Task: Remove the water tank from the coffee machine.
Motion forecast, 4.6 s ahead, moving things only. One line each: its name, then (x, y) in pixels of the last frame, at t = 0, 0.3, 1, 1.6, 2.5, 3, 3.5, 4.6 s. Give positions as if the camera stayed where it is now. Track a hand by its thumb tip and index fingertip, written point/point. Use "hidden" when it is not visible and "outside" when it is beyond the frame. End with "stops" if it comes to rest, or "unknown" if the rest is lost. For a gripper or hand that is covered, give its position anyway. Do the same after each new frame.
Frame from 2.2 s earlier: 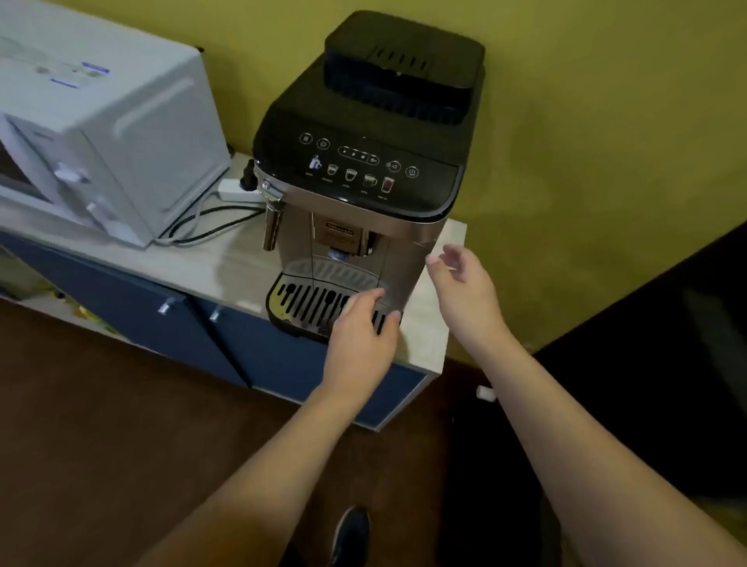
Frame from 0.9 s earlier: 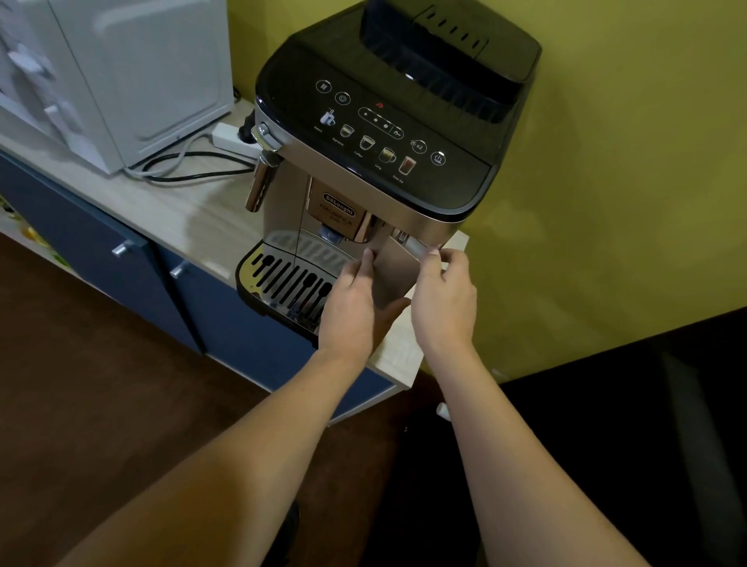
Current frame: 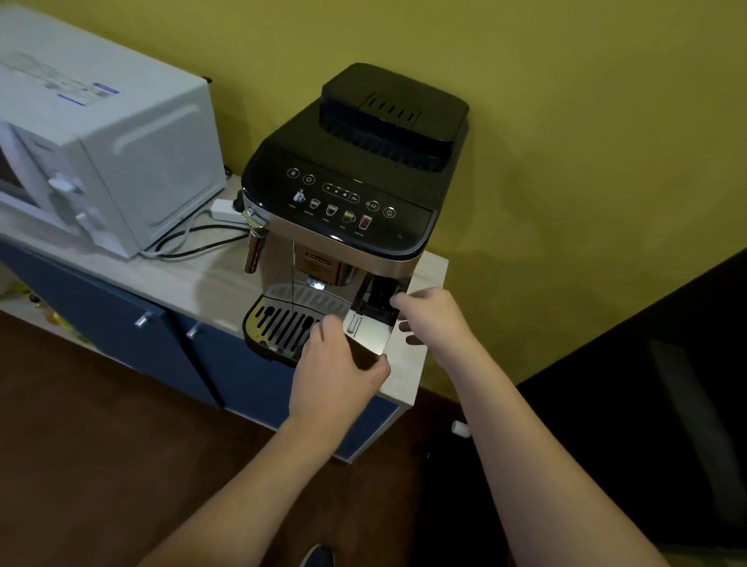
smoky transparent water tank with silver front: (371, 325) (375, 326) (352, 398) (451, 345) (433, 302) (426, 327) (414, 347) (414, 347)
long narrow transparent tank lid: (381, 297) (381, 299) (362, 360) (466, 313) (445, 276) (454, 259) (468, 248) (113, 170)
left hand: (386, 353)/(348, 327) (388, 346)/(353, 322) (366, 476)/(316, 434) (465, 421)/(420, 378) (442, 347)/(411, 318) (445, 280)/(443, 269) (463, 257)/(455, 262) (110, 192)/(92, 197)
right hand: (392, 299)/(395, 312) (387, 302)/(384, 308) (373, 353)/(370, 358) (463, 318)/(462, 323) (446, 283)/(449, 283) (464, 270)/(463, 257) (482, 251)/(480, 245) (127, 172)/(140, 167)

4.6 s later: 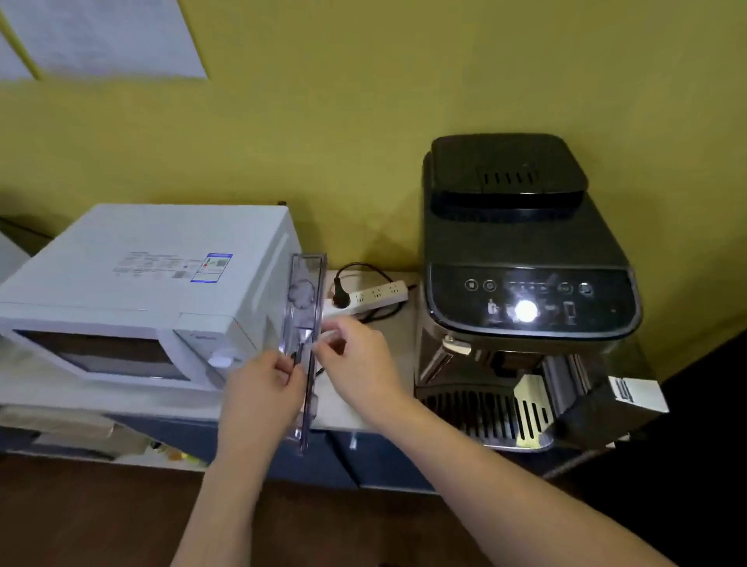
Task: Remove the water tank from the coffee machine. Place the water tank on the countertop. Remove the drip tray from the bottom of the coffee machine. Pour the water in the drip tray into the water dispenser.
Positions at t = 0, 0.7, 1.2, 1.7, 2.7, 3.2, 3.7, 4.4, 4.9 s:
smoky transparent water tank with silver front: (601, 403) (601, 403) (601, 403) (606, 345) (732, 430) outside outside outside outside
long narrow transparent tank lid: (301, 345) (354, 356) (348, 371) (348, 371) (348, 371) (348, 371) hidden hidden hidden
left hand: (298, 364)/(293, 379) (343, 361)/(342, 363) (486, 416)/(483, 411) (674, 419)/(603, 368) outside outside unknown
right hand: (317, 343)/(318, 330) (367, 373)/(359, 358) (521, 436)/(495, 414) (668, 372)/(623, 320) outside outside outside outside outside

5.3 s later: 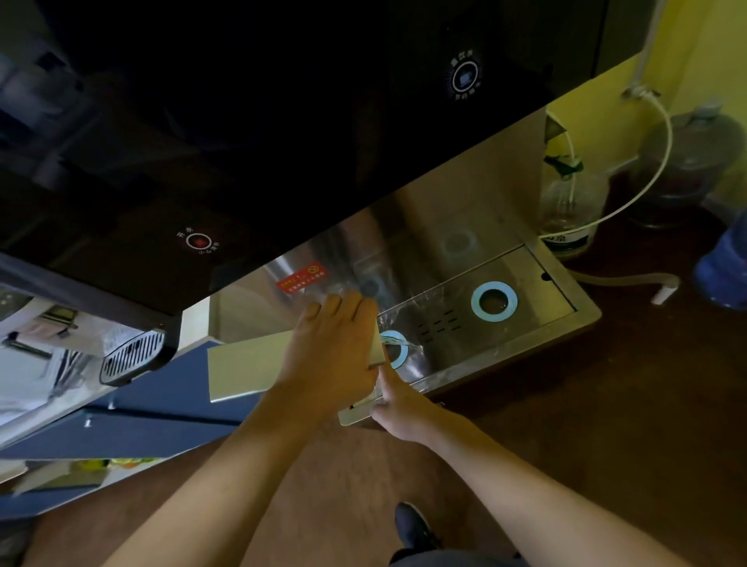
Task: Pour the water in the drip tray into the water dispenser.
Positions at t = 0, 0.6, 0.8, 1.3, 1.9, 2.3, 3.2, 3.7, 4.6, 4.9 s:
smoky transparent water tank with silver front: (315, 357) (331, 365) (359, 352) (427, 314) (423, 266) (423, 260) (425, 265) (426, 262) stops
left hand: (377, 360)/(366, 321) (373, 362)/(346, 312) (381, 360)/(343, 308) (428, 322)/(374, 291) (412, 269)/(353, 250) (404, 269)/(347, 245) (406, 273)/(348, 249) (408, 269)/(350, 250) (417, 266)/(358, 242) (414, 267)/(357, 242)
right hand: (370, 407)/(368, 351) (377, 390)/(395, 323) (409, 375)/(427, 314) (492, 313)/(478, 247) (523, 171)/(491, 63) (513, 176)/(480, 70) (514, 175)/(495, 54) (519, 175)/(498, 52) (523, 175)/(497, 53) (515, 176)/(488, 57)

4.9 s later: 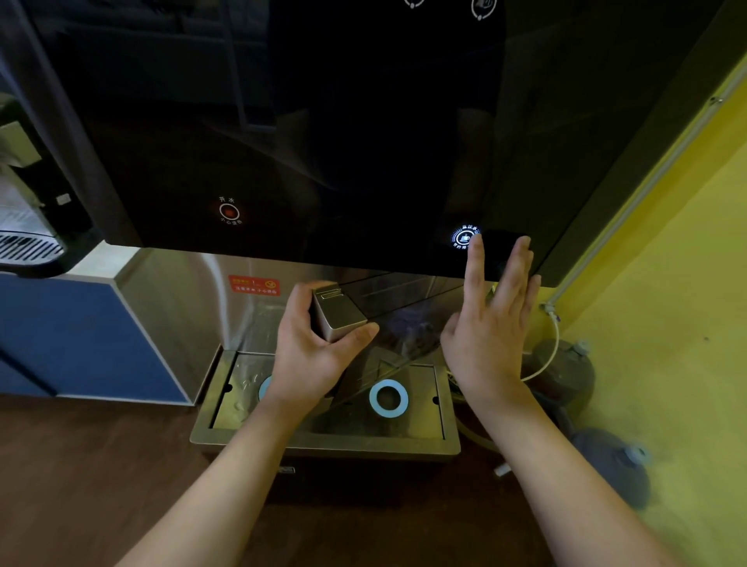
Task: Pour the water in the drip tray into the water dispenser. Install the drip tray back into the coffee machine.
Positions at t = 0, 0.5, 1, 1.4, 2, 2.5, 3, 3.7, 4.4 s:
smoky transparent water tank with silver front: (383, 329) (383, 330) (358, 351) (191, 371) outside (42, 238) (93, 199) (109, 191) (79, 224)
left hand: (370, 329)/(342, 287) (373, 328)/(343, 284) (329, 345)/(301, 296) (94, 378)/(82, 330) outside outside (38, 204)/(4, 186) (79, 201)/(53, 189) outside
right hand: (461, 311)/(483, 236) (462, 311)/(481, 237) (390, 341)/(393, 297) (169, 371)/(194, 300) outside (32, 234)/(22, 203) (82, 187)/(65, 174) (105, 174)/(82, 150) outside

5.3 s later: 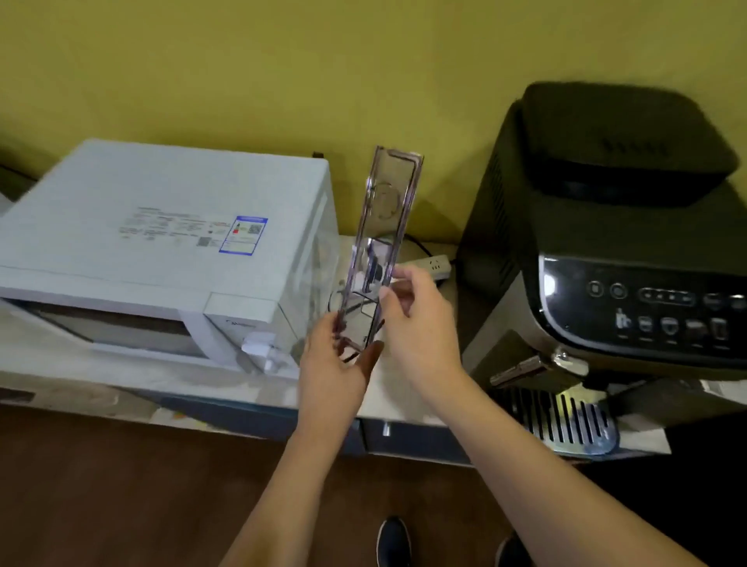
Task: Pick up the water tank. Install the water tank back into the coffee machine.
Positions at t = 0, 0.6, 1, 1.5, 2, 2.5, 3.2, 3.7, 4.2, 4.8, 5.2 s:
smoky transparent water tank with silver front: (677, 403) (677, 403) (677, 403) (677, 403) (677, 403) (676, 319) outside outside (736, 520) (732, 482) (723, 481)
long narrow transparent tank lid: (377, 251) outside outside (737, 300) (726, 291) (710, 288) outside outside outside outside outside
left hand: (381, 343)/(346, 311) outside outside outside/(722, 326) outside/(694, 327) (716, 353)/(680, 332) outside outside outside outside outside
right hand: (383, 285)/(386, 264) outside outside (724, 303)/(715, 308) (707, 299)/(739, 313) (695, 304)/(720, 313) outside outside outside (744, 443)/outside (739, 447)/outside

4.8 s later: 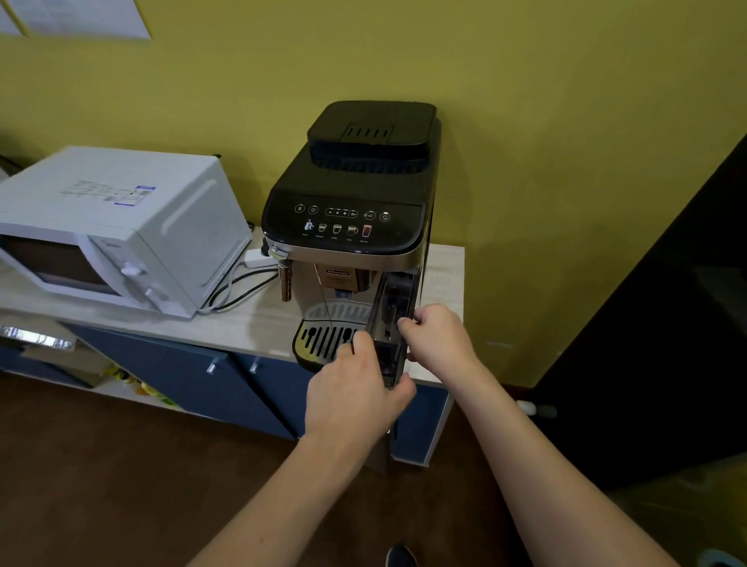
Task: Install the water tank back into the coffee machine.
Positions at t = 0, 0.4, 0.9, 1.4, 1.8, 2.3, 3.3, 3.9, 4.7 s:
smoky transparent water tank with silver front: (391, 345) (389, 346) (394, 344) (401, 320) (401, 314) stops
long narrow transparent tank lid: (394, 316) (392, 318) (395, 311) (402, 294) (401, 292) (399, 291) (399, 290) (400, 283) hidden
left hand: (407, 363)/(374, 346) (405, 368)/(370, 354) (407, 353)/(374, 338) (415, 310)/(381, 298) (415, 301)/(380, 288) (418, 303)/(379, 288) (416, 319)/(377, 308) (415, 309)/(376, 300) (385, 302)/(367, 285)
right hand: (402, 319)/(409, 338) (398, 320)/(404, 344) (403, 306)/(409, 330) (415, 278)/(413, 268) (416, 270)/(416, 263) (418, 270)/(418, 265) (413, 270)/(404, 288) (413, 275)/(414, 287) (399, 310)/(430, 262)

